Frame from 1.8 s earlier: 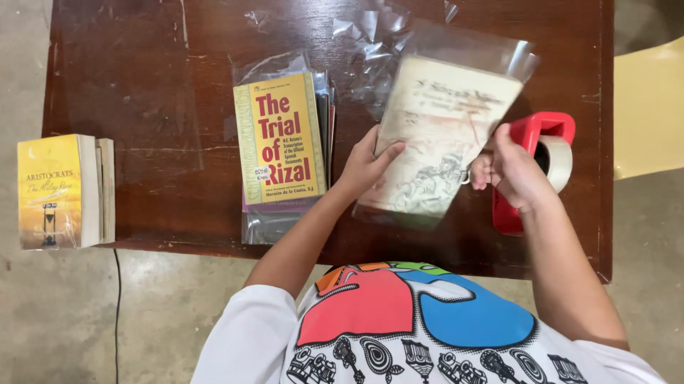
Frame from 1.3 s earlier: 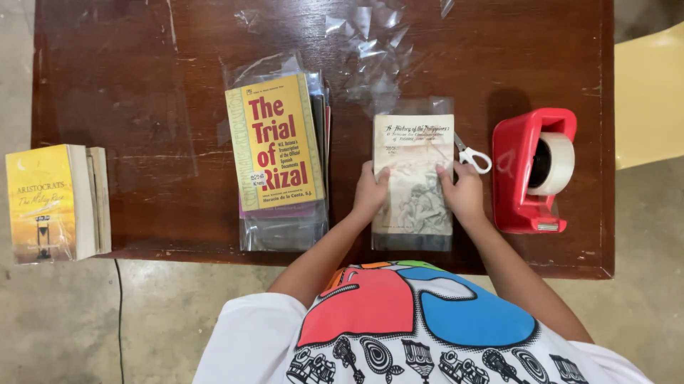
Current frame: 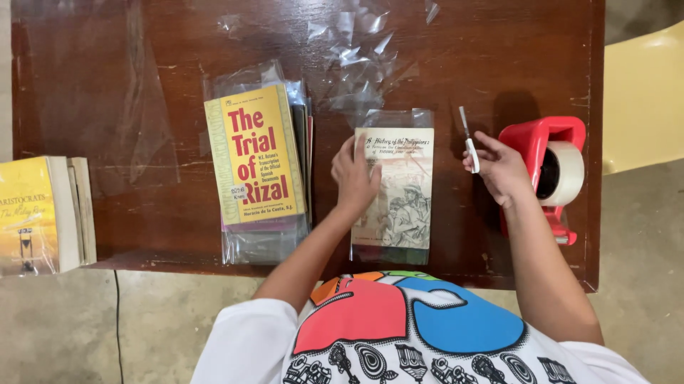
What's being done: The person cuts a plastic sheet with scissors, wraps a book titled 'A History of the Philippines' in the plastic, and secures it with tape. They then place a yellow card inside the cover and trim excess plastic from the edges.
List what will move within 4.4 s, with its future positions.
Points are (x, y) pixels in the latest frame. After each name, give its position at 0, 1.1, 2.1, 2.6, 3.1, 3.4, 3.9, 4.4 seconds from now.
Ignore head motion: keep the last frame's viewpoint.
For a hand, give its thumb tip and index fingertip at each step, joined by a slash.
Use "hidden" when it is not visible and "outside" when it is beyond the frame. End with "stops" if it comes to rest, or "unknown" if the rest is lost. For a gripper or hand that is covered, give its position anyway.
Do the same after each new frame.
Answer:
plastic-covered cream history book: (393, 189) (397, 196) (396, 197) (395, 197) (392, 198) (392, 198) (410, 192) (438, 160)
white-handled scissors: (469, 143) (454, 143) (451, 146) (440, 138) (448, 151) (444, 203) (460, 212) (463, 235)
left hand: (377, 165)/(364, 131) (432, 142)/(433, 142) (432, 143)/(435, 145) (432, 144)/(435, 144) (375, 60)/(375, 48) (366, 114)/(345, 95) (390, 181)/(376, 159) (409, 145)/(441, 140)
right hand: (468, 160)/(480, 132) (444, 172)/(450, 161) (439, 173)/(445, 162) (429, 164)/(437, 155) (436, 173)/(444, 175) (430, 209)/(444, 196) (432, 208)/(454, 192) (435, 215)/(455, 194)

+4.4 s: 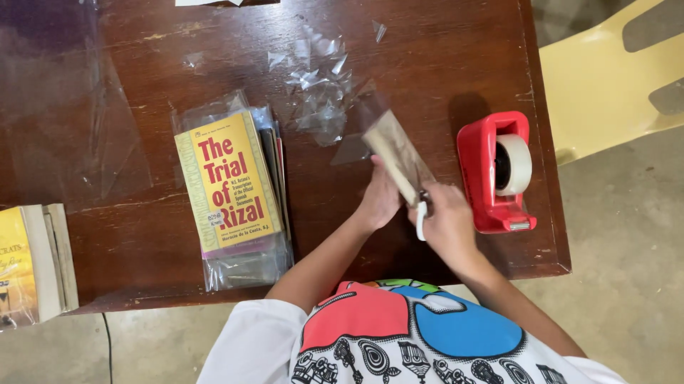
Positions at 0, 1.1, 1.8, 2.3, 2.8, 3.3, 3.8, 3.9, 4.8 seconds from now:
plastic-covered cream history book: (398, 155) (404, 197) (411, 196) (410, 196) (407, 194) (407, 200) (402, 184) (399, 178) (406, 173)
white-handled scissors: (421, 213) (398, 196) (360, 171) (356, 169) (362, 158) (421, 192) (422, 212) (420, 205) (418, 259)
left hand: (371, 146)/(402, 139) (363, 144)/(359, 145) (371, 146)/(368, 147) (369, 146)/(368, 149) (368, 144)/(367, 150) (344, 102)/(343, 100) (380, 207)/(367, 178) (378, 206)/(360, 177) (392, 243)/(392, 243)
right hand: (407, 210)/(421, 187) (405, 181)/(385, 195) (370, 155)/(352, 169) (365, 152)/(350, 166) (373, 138)/(358, 153) (407, 187)/(409, 188) (403, 206)/(412, 198) (400, 199)/(409, 191) (410, 271)/(417, 273)

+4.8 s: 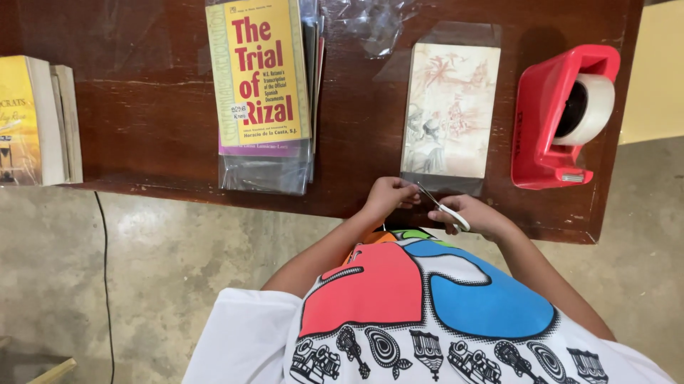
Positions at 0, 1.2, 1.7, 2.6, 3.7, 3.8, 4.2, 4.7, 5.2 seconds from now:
plastic-covered cream history book: (450, 111) (448, 114) (441, 122) (439, 115) (439, 152) (440, 153) (443, 153) (438, 152) (437, 147)
white-handled scissors: (442, 207) (421, 195) (449, 200) (499, 123) (476, 158) (476, 158) (403, 142) (387, 118) (380, 115)
left hand: (415, 188)/(414, 189) (410, 197)/(411, 197) (374, 69)/(364, 49) (393, 164)/(423, 128) (418, 137)/(391, 148) (415, 132)/(388, 154) (397, 96)/(395, 98) (401, 93)/(393, 97) (400, 93)/(390, 102)
right hand: (431, 218)/(437, 221) (410, 203)/(417, 208) (437, 213)/(443, 214) (471, 128)/(485, 124) (460, 154)/(463, 148) (461, 154)/(464, 148) (404, 128)/(387, 144) (396, 96)/(377, 115) (394, 93)/(373, 108)

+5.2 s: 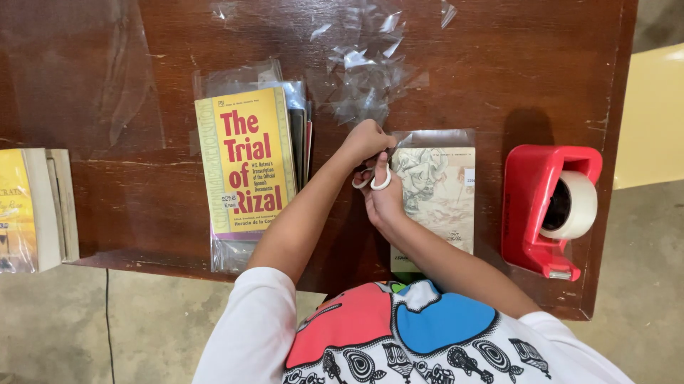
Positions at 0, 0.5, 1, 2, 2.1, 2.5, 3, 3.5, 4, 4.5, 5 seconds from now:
plastic-covered cream history book: (433, 208) (432, 208) (425, 211) (426, 201) (431, 202) (464, 201) (515, 224) (518, 224) (545, 220) (492, 211) (485, 204)
white-handled scissors: (375, 171) (382, 167) (432, 149) (478, 192) (481, 185) (516, 160) outside (597, 170) (587, 202) (528, 191) (512, 176)
red tape dispenser: (550, 210) (550, 210) (550, 210) (550, 210) (550, 210) (550, 210) (550, 210) (548, 198) (599, 196) stops
left hand: (395, 146)/(385, 153) (396, 146)/(384, 151) (367, 107)/(363, 113) (378, 216)/(407, 204) (391, 220)/(417, 204) (426, 207)/(450, 204) (439, 227)/(455, 192) (508, 196)/(483, 142) (533, 169)/(504, 136) (399, 165)/(382, 128) (498, 225)/(499, 186)
right hand: (389, 151)/(368, 163) (393, 147)/(376, 162) (438, 130)/(419, 144) (448, 202)/(468, 190) (455, 194)/(467, 184) (497, 170)/(497, 158) (679, 153)/outside (584, 162)/(579, 162) (549, 198)/(590, 174) (519, 205)/(539, 177) (501, 194)/(509, 174)

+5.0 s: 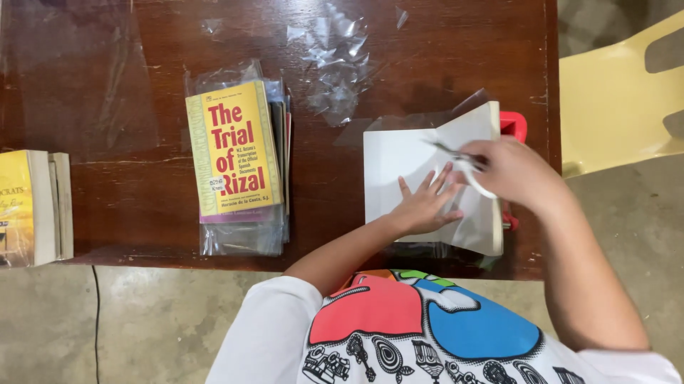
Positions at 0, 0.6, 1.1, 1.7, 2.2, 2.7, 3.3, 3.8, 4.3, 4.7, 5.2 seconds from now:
plastic-covered cream history book: (436, 181) (441, 200) (440, 195) (434, 189) (432, 189) (434, 186) (437, 181) (437, 181) (438, 174) stops
white-handled scissors: (462, 162) (421, 152) (416, 154) (411, 153) (405, 158) (396, 151) (409, 151) (424, 225) (422, 229) (410, 230) (405, 231)
left hand: (461, 213)/(462, 184) (385, 153)/(402, 135) (390, 153)/(391, 153) (391, 153)/(391, 151) (392, 152)/(392, 149) (392, 146)/(392, 142) (349, 90)/(351, 63) (336, 106)/(351, 69) (389, 235)/(383, 215) (380, 234)/(376, 237) (379, 234)/(375, 240)
right hand: (453, 177)/(460, 163) (423, 168)/(423, 159) (419, 170)/(416, 158) (413, 169)/(408, 160) (409, 163)/(404, 156) (411, 153)/(410, 155) (425, 161)/(419, 152) (429, 241)/(435, 243) (425, 244)/(430, 245) (414, 246)/(414, 244) (406, 248)/(405, 242)

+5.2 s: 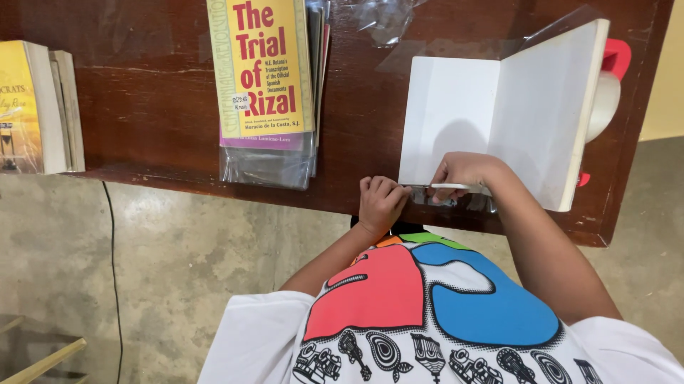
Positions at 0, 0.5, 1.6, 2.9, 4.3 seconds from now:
white-handled scissors: (436, 186) (445, 169) (448, 132) stops
left hand: (409, 187)/(404, 193) (371, 152)/(378, 146) outside outside (381, 4)/(379, 3)
right hand: (436, 204)/(435, 197) (434, 182)/(433, 180) (437, 146)/(441, 141) stops

